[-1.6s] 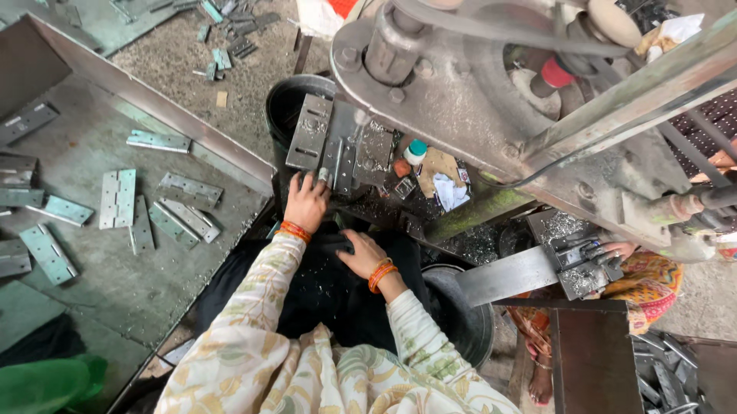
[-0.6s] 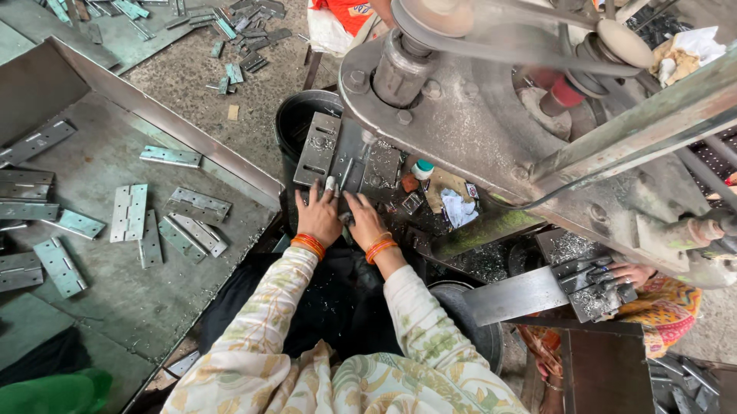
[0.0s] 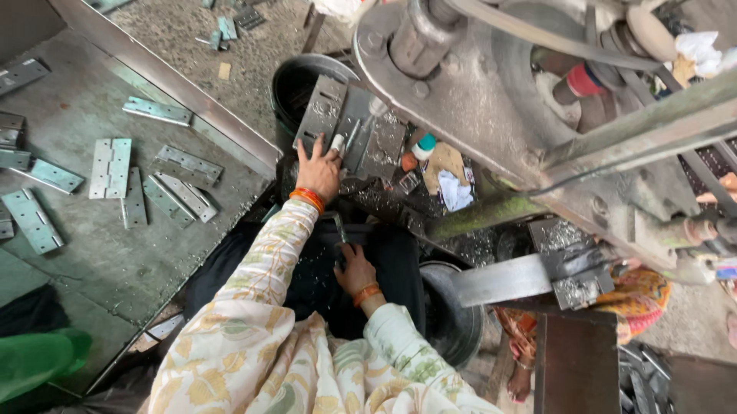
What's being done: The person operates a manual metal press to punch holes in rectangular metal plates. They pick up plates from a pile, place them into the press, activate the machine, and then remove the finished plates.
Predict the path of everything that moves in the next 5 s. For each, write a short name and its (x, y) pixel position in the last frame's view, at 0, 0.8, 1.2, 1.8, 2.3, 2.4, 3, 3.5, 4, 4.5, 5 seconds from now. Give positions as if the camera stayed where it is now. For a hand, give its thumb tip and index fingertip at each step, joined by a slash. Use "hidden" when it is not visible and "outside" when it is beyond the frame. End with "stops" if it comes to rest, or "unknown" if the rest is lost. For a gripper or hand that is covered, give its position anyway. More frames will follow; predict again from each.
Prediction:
steel hinge plate: (350, 140) (351, 132) (352, 123) (354, 114) (352, 113) (354, 113) (354, 112) (360, 104) (351, 121) stops
greenish steel hinge plate: (168, 201) (168, 201) (168, 201) (168, 201) (168, 201) (168, 201) (168, 201) (168, 201) (168, 201) (162, 209) (171, 245)
left hand: (339, 173)/(339, 158) (337, 163)/(341, 145) (339, 156)/(340, 146) (342, 152)/(342, 136) (342, 154)/(337, 143) (343, 150)/(338, 142) (341, 154)/(335, 142) (346, 146)/(342, 132) (209, 217)/(183, 201) (156, 232)/(128, 208) (158, 260)/(121, 241)
right hand: (333, 267)/(337, 246) (337, 263)/(341, 240) (326, 273)/(329, 257) (331, 264)/(333, 249) (337, 261)/(339, 241) (335, 263)/(336, 246) (339, 252)/(342, 230) (330, 266)/(330, 253) (333, 256)/(335, 240) stops

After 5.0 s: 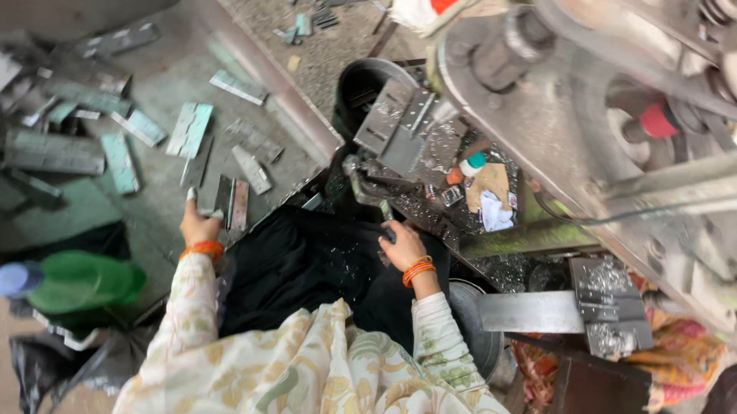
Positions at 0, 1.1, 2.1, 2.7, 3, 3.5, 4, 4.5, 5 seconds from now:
greenish steel hinge plate: (231, 204) (404, 136) (404, 127) (407, 123) (411, 119) (409, 123) (398, 135) (401, 143) (412, 155)
left hand: (219, 214)/(191, 191) (379, 170)/(381, 152) (384, 149)/(386, 139) (387, 138)/(394, 128) (389, 137)/(394, 127) (392, 133)/(395, 123) (376, 170)/(379, 150) (382, 169)/(390, 155) (386, 147)/(386, 135)
right hand: (379, 238)/(384, 224) (375, 231)/(384, 212) (368, 250)/(374, 234) (366, 249)/(370, 234) (369, 243)/(375, 225) (362, 256)/(365, 244) (365, 243)/(372, 227) (382, 224)/(396, 205) (420, 178)/(428, 171)

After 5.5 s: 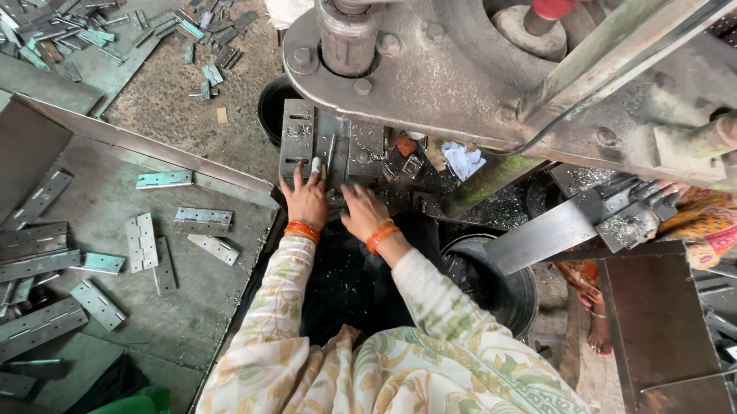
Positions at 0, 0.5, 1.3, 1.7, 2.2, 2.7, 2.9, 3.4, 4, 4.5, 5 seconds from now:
greenish steel hinge plate: (330, 156) (336, 146) (333, 132) (332, 124) (334, 119) (339, 120) (339, 120) (339, 120) (339, 120) hidden hidden
silver steel hinge plate: (213, 248) (213, 248) (213, 248) (213, 248) (213, 248) (213, 248) (206, 254) (198, 275) (222, 243) (344, 152) (338, 150)
left hand: (324, 190)/(322, 175) (328, 184)/(328, 167) (326, 161)/(326, 151) (330, 163)/(330, 145) (329, 147)/(327, 135) (283, 202)/(266, 180) (247, 251)/(216, 249) (214, 296)/(196, 282) (239, 252)/(213, 241) (349, 196)/(349, 170) (340, 191)/(341, 164)
right hand: (345, 215)/(344, 184) (362, 269)/(360, 244) (360, 256)/(358, 233) (362, 266)/(359, 249) (362, 268)/(360, 251) (365, 253)/(365, 236) (359, 259)/(358, 242) (364, 257)/(362, 240) (365, 254)/(365, 238) (367, 255)/(368, 235) (365, 272)/(363, 254)

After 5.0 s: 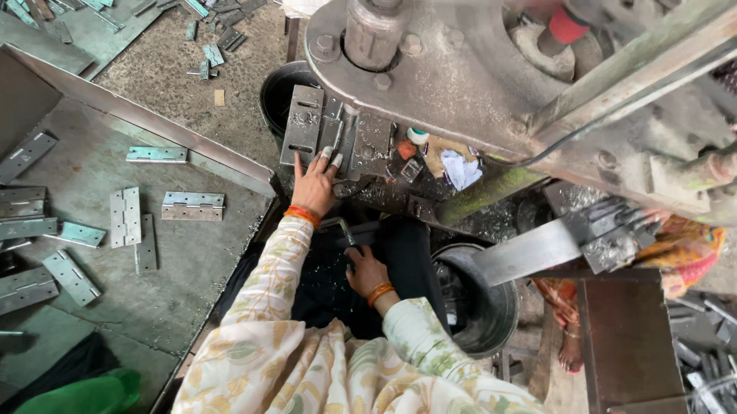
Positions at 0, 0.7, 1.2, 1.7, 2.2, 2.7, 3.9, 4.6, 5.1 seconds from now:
silver steel hinge plate: (339, 140) (337, 127) (342, 126) (342, 124) (339, 114) (339, 140) (340, 156) (343, 133) (345, 126)
left hand: (333, 182)/(338, 156) (333, 159)/(329, 149) (333, 162)/(334, 141) (336, 152)/(334, 142) (334, 138)/(333, 125) (331, 181)/(328, 167) (341, 192)/(330, 169) (337, 167)/(337, 145) (338, 160)/(339, 141)
right hand: (348, 266)/(348, 248) (352, 260)/(351, 246) (352, 248)/(354, 225) (354, 262)/(354, 238) (346, 264)/(346, 251) (352, 248)/(353, 227) (356, 197)/(349, 176) (355, 261)/(355, 238) (352, 264)/(352, 247)

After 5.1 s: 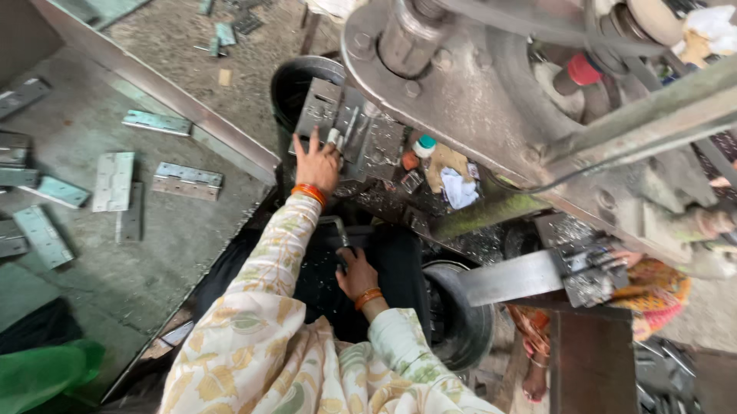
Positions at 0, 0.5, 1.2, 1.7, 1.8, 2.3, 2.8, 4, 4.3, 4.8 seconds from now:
silver steel hinge plate: (350, 128) (346, 116) (346, 111) (348, 111) (348, 111) (348, 111) (348, 111) (348, 111) (348, 111) hidden
grey steel hinge plate: (187, 182) (187, 182) (187, 182) (187, 182) (187, 182) (183, 207) (186, 237) (186, 232) (302, 163) (341, 144)
left hand: (336, 160)/(340, 141) (336, 146)/(339, 134) (338, 139)/(337, 126) (271, 166)/(267, 146) (233, 184)/(225, 162) (216, 229)/(213, 220) (181, 227)/(162, 219) (186, 228)/(179, 216) (286, 193)/(295, 177) (324, 178)/(325, 164)
right hand: (337, 266)/(338, 249) (337, 263)/(340, 244) (334, 264)/(335, 246) (345, 254)/(346, 232) (346, 247)/(347, 230) (340, 247)/(340, 231) stops

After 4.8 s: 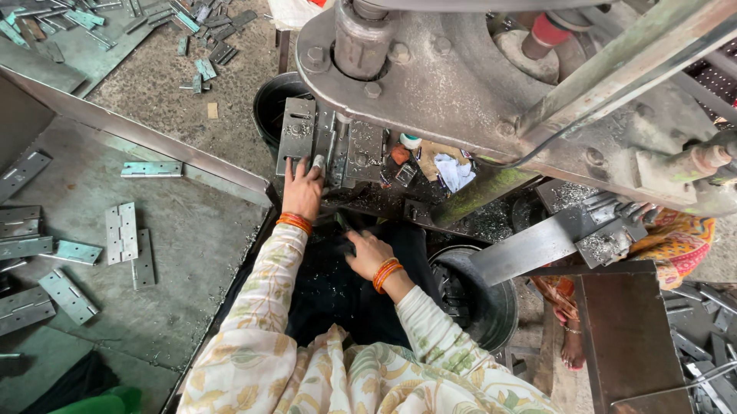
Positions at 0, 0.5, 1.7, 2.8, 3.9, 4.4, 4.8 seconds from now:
grey steel hinge plate: (329, 153) (330, 149) (331, 142) (332, 136) (330, 130) (328, 128) (323, 129)
left hand: (321, 188)/(319, 174) (319, 180)/(319, 169) (330, 179)/(322, 172) (339, 173)/(336, 171) (327, 169)/(328, 146) (320, 149)/(320, 132) (315, 148)/(314, 130)
right hand: (348, 256)/(348, 234) (348, 273)/(348, 249) (349, 268)/(350, 244) (352, 265)/(350, 245) (350, 269)/(349, 251) (343, 277)/(342, 258) (339, 274)/(337, 254)

